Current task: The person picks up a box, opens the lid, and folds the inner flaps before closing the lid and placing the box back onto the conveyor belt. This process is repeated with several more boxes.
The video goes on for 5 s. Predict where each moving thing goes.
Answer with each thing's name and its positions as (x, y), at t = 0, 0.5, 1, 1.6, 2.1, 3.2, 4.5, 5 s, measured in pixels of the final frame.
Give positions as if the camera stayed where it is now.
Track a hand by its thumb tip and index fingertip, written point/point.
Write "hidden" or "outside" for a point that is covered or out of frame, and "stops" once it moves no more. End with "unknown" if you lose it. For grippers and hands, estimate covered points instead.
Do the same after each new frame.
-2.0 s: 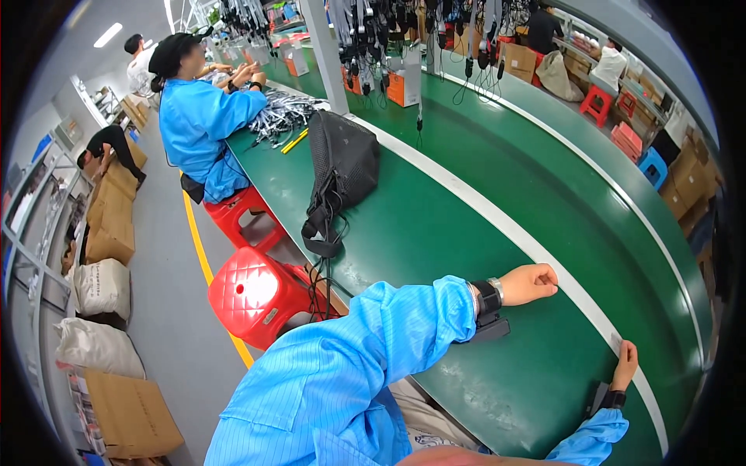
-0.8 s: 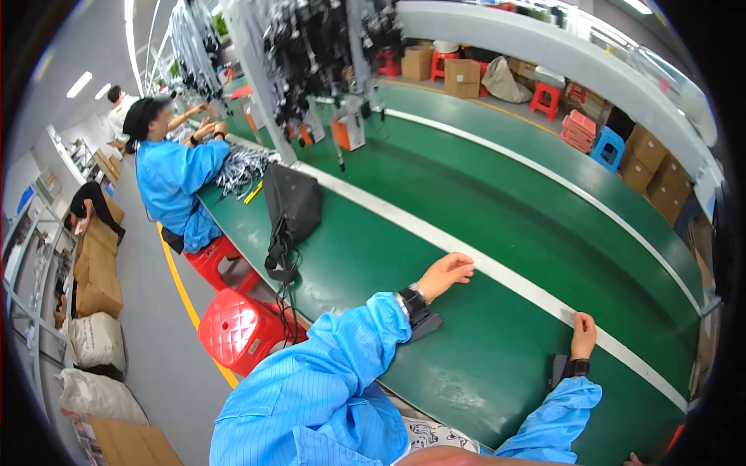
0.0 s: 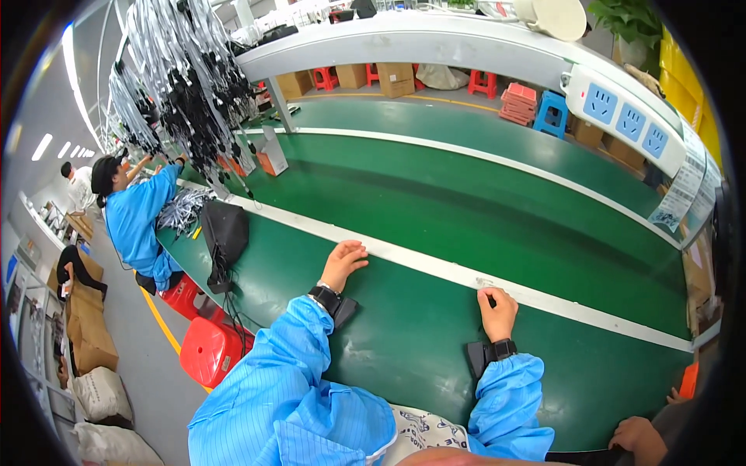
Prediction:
left hand: (360, 251)/(361, 244) (360, 250)/(362, 245) (365, 251)/(367, 247) (368, 252)/(371, 249) (369, 254)/(375, 252) stops
right hand: (482, 295)/(484, 297) (482, 291)/(483, 292) (484, 292)/(487, 292) (491, 295)/(493, 295) (502, 294)/(502, 295) unknown

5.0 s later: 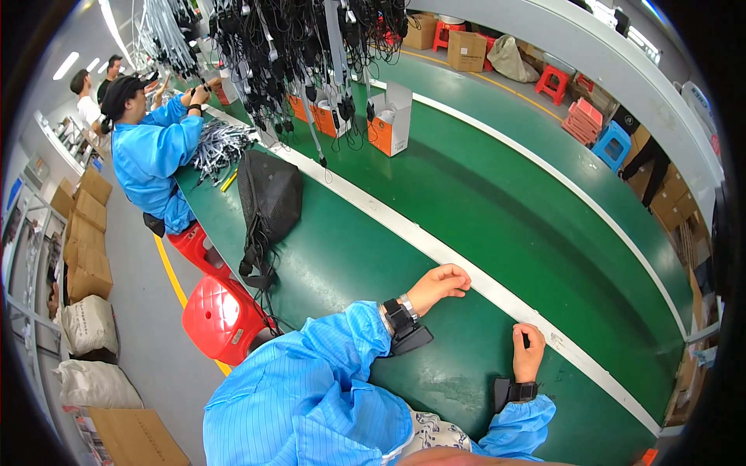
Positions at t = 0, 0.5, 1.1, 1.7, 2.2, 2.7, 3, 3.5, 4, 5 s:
orange and white fan box: (389, 128) (389, 128) (389, 128) (389, 128) (389, 128) (389, 128) (389, 128) (425, 141) (502, 277) (503, 375)

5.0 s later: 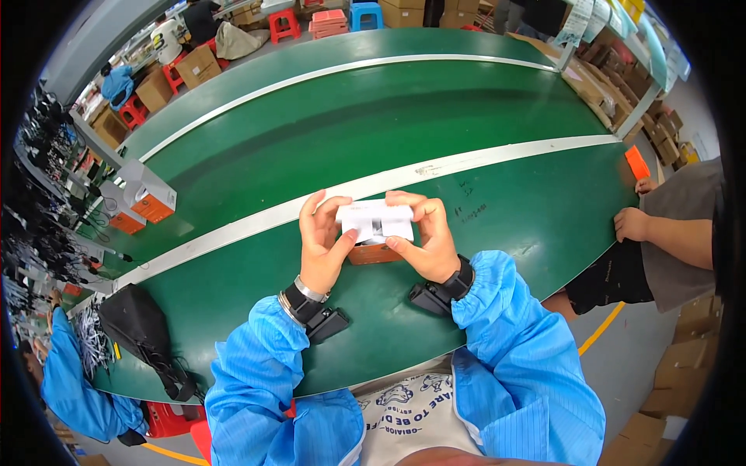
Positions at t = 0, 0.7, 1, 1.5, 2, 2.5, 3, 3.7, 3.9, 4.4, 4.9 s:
orange and white fan box: (375, 232) (375, 242) (372, 246) (507, 177) stops
orange and white fan box: (149, 196) (149, 196) (149, 196) (149, 196) (153, 195) (310, 213) (370, 230) (367, 236) (365, 239) (366, 245) (469, 185)
left hand: (352, 231)/(352, 217) (363, 258)/(360, 239) (359, 266)/(359, 248) (188, 195)/(158, 214) (162, 184)/(135, 198) (325, 220)/(285, 185) (360, 234)/(352, 213) (369, 247)/(364, 227) (370, 249)/(366, 231) (366, 249)/(368, 243) (185, 206)/(168, 214)
right hand: (386, 243)/(390, 226) (387, 260)/(381, 239) (386, 274)/(376, 259) (510, 173)/(518, 163) (518, 175)/(527, 168) (390, 246)/(391, 228) (398, 245)/(403, 216) (400, 250)/(398, 225) (399, 249)/(392, 227) (399, 258)/(389, 245) (479, 188)/(487, 172)

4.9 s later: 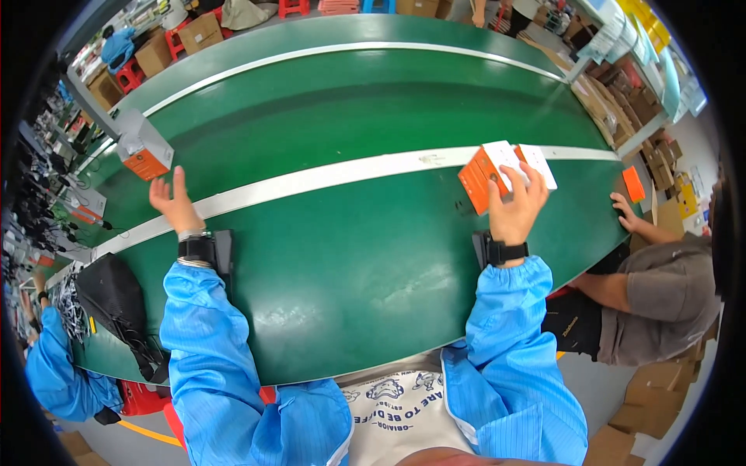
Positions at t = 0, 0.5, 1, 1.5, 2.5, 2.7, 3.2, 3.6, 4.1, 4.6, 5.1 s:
orange and white fan box: (491, 176) (610, 187) stops
orange and white fan box: (145, 150) (145, 150) (150, 152) (335, 173) (384, 205) (382, 208) (381, 209) (380, 210) (380, 207) (449, 163) (525, 167)
left hand: (178, 169)/(158, 177) (165, 163)/(133, 185) (175, 153)/(142, 162) (348, 214)/(297, 170) (364, 203)/(362, 174) (362, 195)/(361, 174) (381, 217)/(379, 192) (369, 205)/(371, 187) (364, 199)/(361, 163) (343, 181)/(343, 158) (341, 174)/(344, 158)
right hand: (496, 181)/(506, 166) (463, 185)/(472, 168) (460, 183)/(461, 181) (407, 221)/(413, 205) (400, 232)/(406, 192) (402, 235)/(407, 207) (398, 229)/(411, 205) (398, 227)/(394, 213) (392, 235)/(411, 180) (445, 194)/(472, 167) (514, 180)/(547, 184)

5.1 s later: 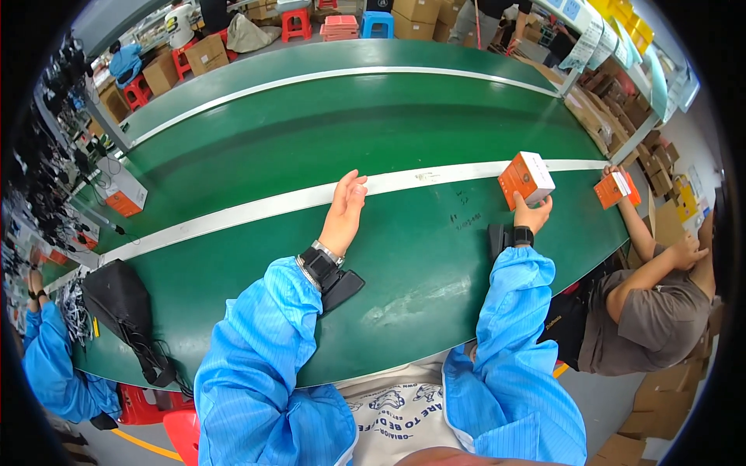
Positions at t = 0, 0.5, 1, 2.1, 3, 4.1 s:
orange and white fan box: (526, 182) (529, 181) (599, 190) stops
orange and white fan box: (122, 192) (122, 192) (126, 189) (339, 193) (397, 226) (378, 234)
left hand: (355, 185)/(357, 172) (185, 183)/(167, 190) (147, 188)/(124, 209) (353, 232)/(304, 195) (368, 232)/(369, 213) (370, 242)/(377, 227)
right hand: (516, 193)/(547, 195) (503, 189)/(510, 183) (512, 195)/(513, 193) (439, 206)/(441, 199) (404, 252)/(414, 241) (396, 258)/(389, 242)

